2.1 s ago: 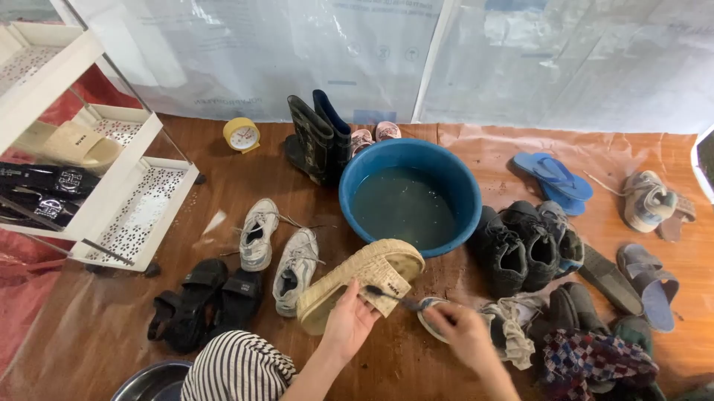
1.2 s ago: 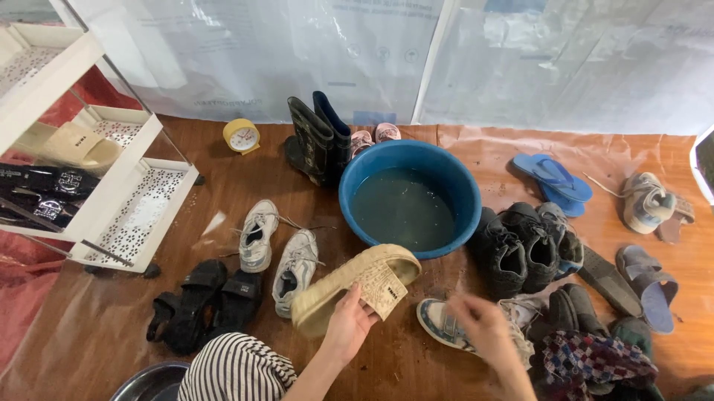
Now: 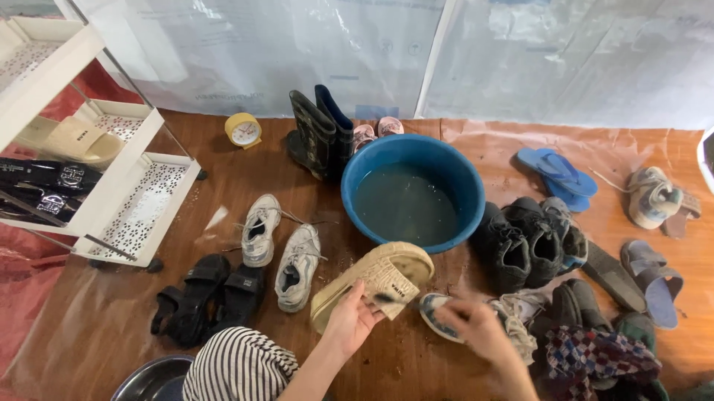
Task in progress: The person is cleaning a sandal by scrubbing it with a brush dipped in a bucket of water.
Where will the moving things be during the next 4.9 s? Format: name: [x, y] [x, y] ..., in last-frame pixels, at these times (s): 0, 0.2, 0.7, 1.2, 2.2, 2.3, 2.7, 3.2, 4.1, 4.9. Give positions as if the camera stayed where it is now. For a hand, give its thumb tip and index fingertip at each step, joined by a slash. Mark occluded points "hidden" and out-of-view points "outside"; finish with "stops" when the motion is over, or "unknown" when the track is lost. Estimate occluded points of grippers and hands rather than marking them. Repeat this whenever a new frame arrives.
beige platform slide sandal: [373, 284] [368, 290] [370, 285] [354, 287] [343, 289] [340, 288] [346, 281] [364, 273] [369, 281] [359, 293]
black toothbrush: [415, 309] [415, 304] [414, 293] [454, 268] [444, 279] [445, 275] [465, 264] [449, 289] hidden hidden
left hand: [358, 282]/[377, 281] [358, 283]/[375, 282] [365, 283]/[382, 281] [366, 286]/[379, 287] [378, 299]/[384, 292] [377, 299]/[383, 291] [366, 286]/[365, 311] [339, 265]/[365, 250] [344, 267]/[372, 260] [346, 268]/[384, 263]
right hand: [439, 317]/[436, 315] [459, 307]/[454, 304] [440, 308]/[439, 309] [475, 290]/[473, 295] [461, 298]/[457, 295] [461, 301]/[457, 299] [483, 289]/[478, 299] [469, 298]/[458, 295] [445, 310]/[441, 304] [443, 310]/[440, 312]

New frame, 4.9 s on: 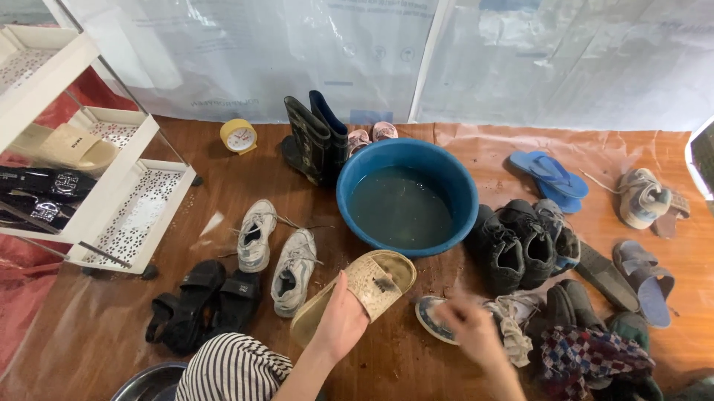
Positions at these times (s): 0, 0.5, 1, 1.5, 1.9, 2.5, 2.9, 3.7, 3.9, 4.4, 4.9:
black toothbrush: hidden hidden [428, 286] [398, 311] [396, 311] [388, 304] [386, 305] [408, 310] [393, 311] [387, 303] [398, 303]
left hand: [342, 271]/[380, 266] [345, 275]/[379, 269] [354, 284]/[379, 275] [332, 268]/[371, 259] [321, 270]/[364, 261] [342, 279]/[382, 269] [346, 280]/[390, 273] [334, 277]/[372, 262] [350, 281]/[391, 277] [361, 291]/[387, 276] [389, 317]/[381, 289]
right hand: [439, 313]/[436, 315] [441, 314]/[435, 312] [450, 303]/[451, 309] [419, 336]/[421, 345] [418, 335]/[418, 345] [409, 327]/[409, 337] [408, 327]/[407, 341] [438, 327]/[437, 338] [417, 327]/[421, 341] [411, 324]/[413, 344] [424, 323]/[424, 336]

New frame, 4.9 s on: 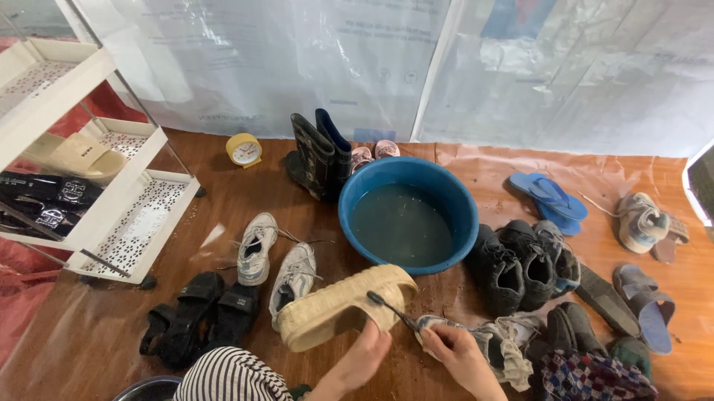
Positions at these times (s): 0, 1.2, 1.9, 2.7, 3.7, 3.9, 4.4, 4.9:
beige platform slide sandal: [347, 305] [341, 309] [338, 299] [340, 295] [340, 295] [338, 291] [348, 286] [356, 301]
black toothbrush: [399, 315] [420, 303] [408, 311] [436, 298] [411, 315] [416, 312] [431, 303] [412, 311]
left hand: [390, 329]/[383, 301] [395, 344]/[379, 321] [382, 326]/[375, 308] [376, 317]/[373, 297] [381, 321]/[384, 304] [370, 314]/[369, 290] [351, 310]/[364, 290] [341, 298]/[350, 292]
right hand: [425, 336]/[425, 349] [444, 333]/[443, 337] [433, 337]/[433, 343] [458, 323]/[460, 320] [439, 336]/[437, 336] [461, 322]/[458, 325] [456, 326]/[452, 341] [436, 330]/[435, 335]

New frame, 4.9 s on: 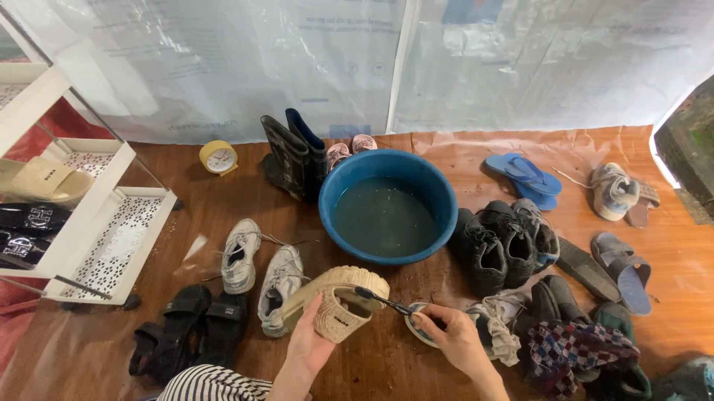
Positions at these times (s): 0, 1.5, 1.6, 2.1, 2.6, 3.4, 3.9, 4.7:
beige platform slide sandal: [335, 301] [331, 308] [336, 310] [340, 307] [347, 310] [337, 300] [337, 300] [329, 300]
black toothbrush: [389, 304] [392, 301] [385, 301] [391, 301] [375, 295] [388, 300] [386, 296] [390, 306]
left hand: [318, 299]/[328, 292] [304, 294]/[319, 294] [305, 295]/[323, 290] [310, 295]/[327, 290] [316, 300]/[332, 296] [304, 293]/[318, 286] [304, 292]/[318, 286] [298, 293]/[313, 287]
right hand: [414, 320]/[414, 325] [412, 318]/[413, 335] [406, 317]/[403, 330] [410, 318]/[408, 331] [393, 314]/[391, 326] [404, 319]/[404, 335] [404, 315]/[405, 330] [406, 324]/[407, 336]

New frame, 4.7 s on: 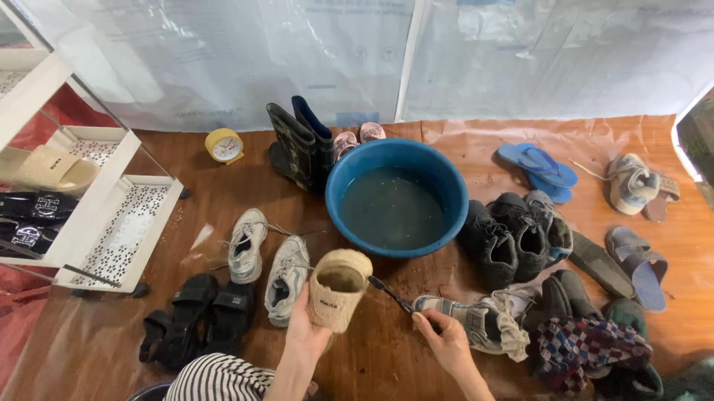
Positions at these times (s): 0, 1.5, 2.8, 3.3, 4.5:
beige platform slide sandal: [337, 293] [343, 298] [341, 298] [342, 301] [318, 292]
black toothbrush: [398, 301] [388, 294] [383, 306] [382, 302] [406, 297]
right hand: [414, 319]/[415, 331] [405, 318]/[401, 328] [401, 332]/[399, 343] [396, 328]/[396, 336] [429, 316]/[432, 333]

